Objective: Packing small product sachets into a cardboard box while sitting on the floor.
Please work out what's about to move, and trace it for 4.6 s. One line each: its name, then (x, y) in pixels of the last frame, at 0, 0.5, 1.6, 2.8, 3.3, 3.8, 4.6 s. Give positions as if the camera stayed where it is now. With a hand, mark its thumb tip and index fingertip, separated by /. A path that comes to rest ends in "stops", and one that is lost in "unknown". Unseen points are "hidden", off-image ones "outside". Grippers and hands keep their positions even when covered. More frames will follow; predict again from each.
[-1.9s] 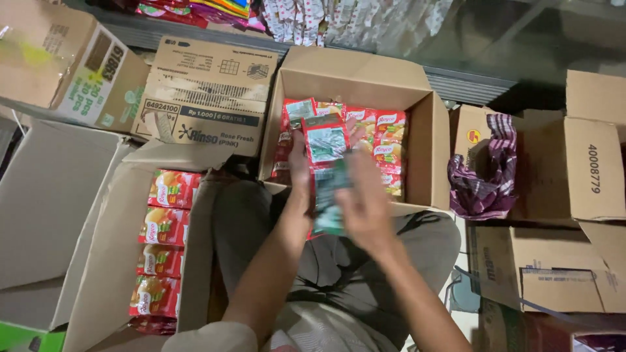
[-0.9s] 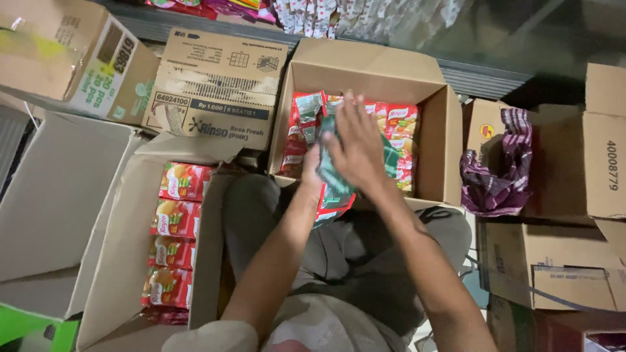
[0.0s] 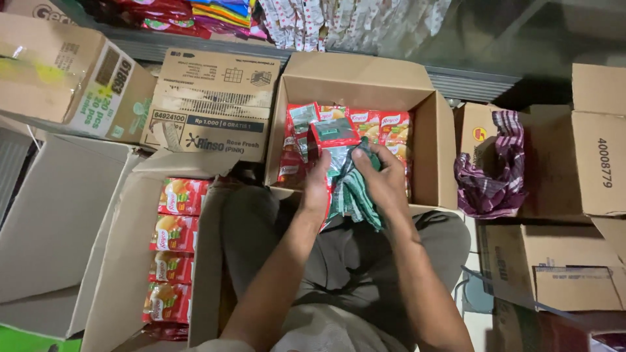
green checked cloth: (356, 191) (397, 152) (386, 172) (371, 179) (375, 190) (395, 168) (361, 151)
strip of red Royco sachets: (335, 149) (362, 136) (351, 119) (352, 134) (342, 141) (357, 120) (347, 171)
left hand: (329, 150)/(331, 141) (320, 80)/(343, 66) (309, 123)/(333, 139) (351, 142)/(361, 134) (297, 89)/(349, 85) (323, 117)/(353, 120) (322, 123)/(351, 121)
right hand: (356, 152)/(360, 145) (386, 117)/(395, 107) (330, 173)/(331, 134) (371, 138)/(384, 126) (367, 158)/(376, 139) (324, 173)/(339, 132) (354, 138)/(364, 105)

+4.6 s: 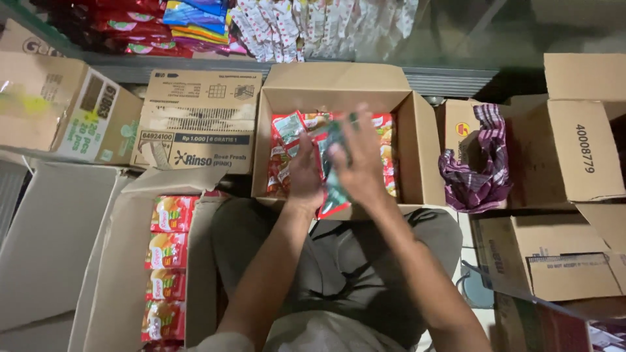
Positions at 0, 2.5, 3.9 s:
green checked cloth: (338, 161) (384, 153) (378, 184)
strip of red Royco sachets: (330, 181) (347, 156) (342, 155)
left hand: (300, 137)/(329, 132) (326, 151)/(349, 160) (351, 188)/(355, 174)
right hand: (330, 149)/(337, 117) (395, 121)/(396, 105) (357, 153)/(366, 137)

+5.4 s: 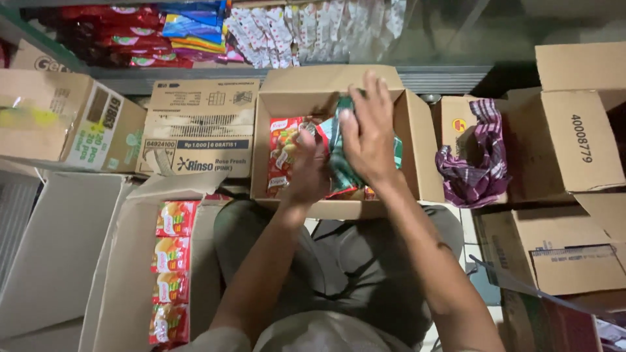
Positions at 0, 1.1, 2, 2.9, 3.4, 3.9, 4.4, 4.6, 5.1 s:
green checked cloth: (342, 147) (355, 158) (367, 197) (382, 137) (342, 160) (332, 143) (330, 156) (334, 137) (361, 170)
strip of red Royco sachets: (326, 161) (332, 148) (337, 159) (342, 143) (332, 121) (301, 133) (325, 124) (329, 178) (335, 135)
left hand: (302, 131)/(351, 125) (321, 116)/(341, 129) (314, 127)/(350, 145) (329, 129)/(329, 130) (279, 125)/(321, 124) (275, 119)/(321, 118) (294, 129)/(323, 134) (308, 127)/(335, 132) (312, 128)/(335, 128)
right hand: (343, 119)/(344, 89) (361, 120)/(363, 102) (352, 166)/(366, 143) (390, 105)/(420, 101) (316, 178)/(316, 146) (307, 145)/(308, 120) (321, 164)/(315, 141) (341, 118)/(339, 103) (343, 148)/(355, 127)

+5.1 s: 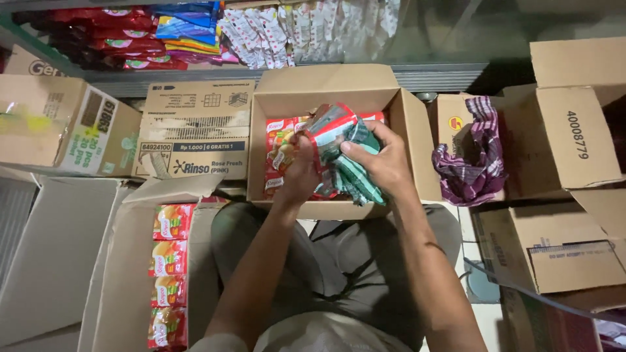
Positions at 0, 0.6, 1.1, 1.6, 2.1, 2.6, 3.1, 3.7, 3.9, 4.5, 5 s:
green checked cloth: (356, 171) (349, 191) (389, 152) (331, 153) (338, 171) (363, 180) (363, 190) (394, 217) (405, 201) (443, 205) (402, 231)
strip of red Royco sachets: (329, 137) (316, 133) (321, 129) (326, 108) (321, 112) (338, 156) (329, 140) (350, 183) (372, 187) (354, 207) (354, 221)
left hand: (305, 131)/(328, 131) (251, 102)/(318, 85) (254, 117)/(299, 96) (315, 139)/(324, 121) (281, 126)/(316, 118) (308, 140)/(331, 130) (316, 138)/(332, 132) (348, 202)/(375, 214) (374, 207)/(365, 180) (361, 201)/(369, 197) (385, 262)/(382, 241)
right hand: (337, 149)/(350, 129) (332, 175)/(338, 158) (384, 138)/(401, 119) (331, 134)/(335, 99) (313, 166)/(309, 139) (354, 147)/(366, 129) (350, 184)/(358, 151) (362, 193)/(368, 161) (409, 167)/(415, 138) (366, 186)/(365, 171) (360, 196)/(355, 183)

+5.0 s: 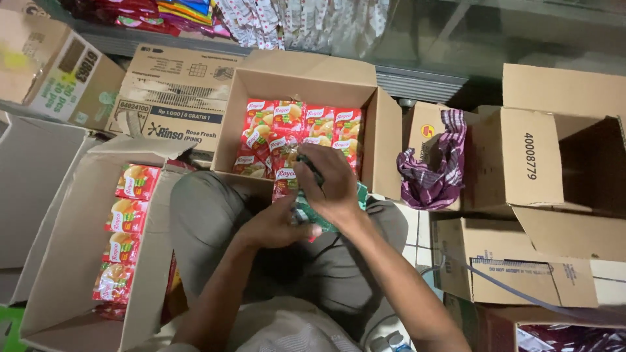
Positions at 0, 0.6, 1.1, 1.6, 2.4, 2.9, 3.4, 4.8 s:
green checked cloth: (333, 200) (286, 108) (163, 83) stops
strip of red Royco sachets: (291, 186) (270, 153) (258, 98) (257, 97) (294, 127) (260, 98) (270, 108) (272, 116)
left hand: (316, 230)/(318, 211) (283, 174)/(282, 157) (276, 95)/(272, 88) (258, 81)/(259, 75) (240, 135)/(236, 97) (253, 112)/(259, 96) (262, 120)/(265, 120) (269, 121)/(259, 115)
right hand: (297, 161)/(296, 149) (322, 77)/(329, 71) (290, 164)/(298, 143) (282, 147)/(286, 137) (313, 104)/(314, 102) (293, 87)/(284, 84) (277, 109)/(285, 88) (280, 108)/(286, 99)

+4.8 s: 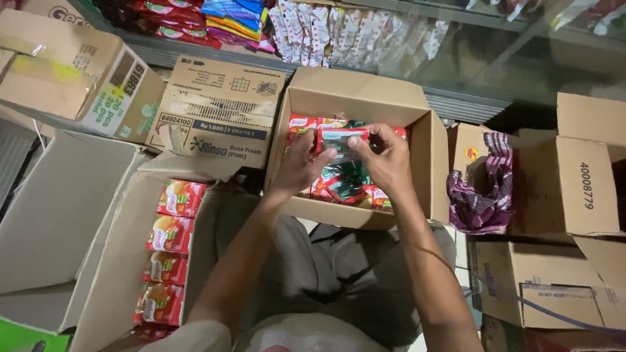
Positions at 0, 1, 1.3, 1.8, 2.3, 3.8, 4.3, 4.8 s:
strip of red Royco sachets: (342, 149) (354, 114) (334, 150) (327, 139) (344, 138) (339, 161) (313, 166) (199, 170)
left hand: (340, 154)/(329, 147) (336, 142)/(339, 141) (312, 122)/(334, 113) (326, 142)/(318, 114) (341, 178)/(339, 137) (301, 144)/(318, 128) (304, 144)/(299, 138) (177, 154)/(168, 143)
right hand: (352, 141)/(358, 132) (375, 96)/(390, 78) (349, 141)/(349, 133) (364, 148)/(365, 121) (355, 151)/(366, 122) (359, 170)/(361, 147) (328, 173)/(333, 144) (227, 186)/(218, 146)

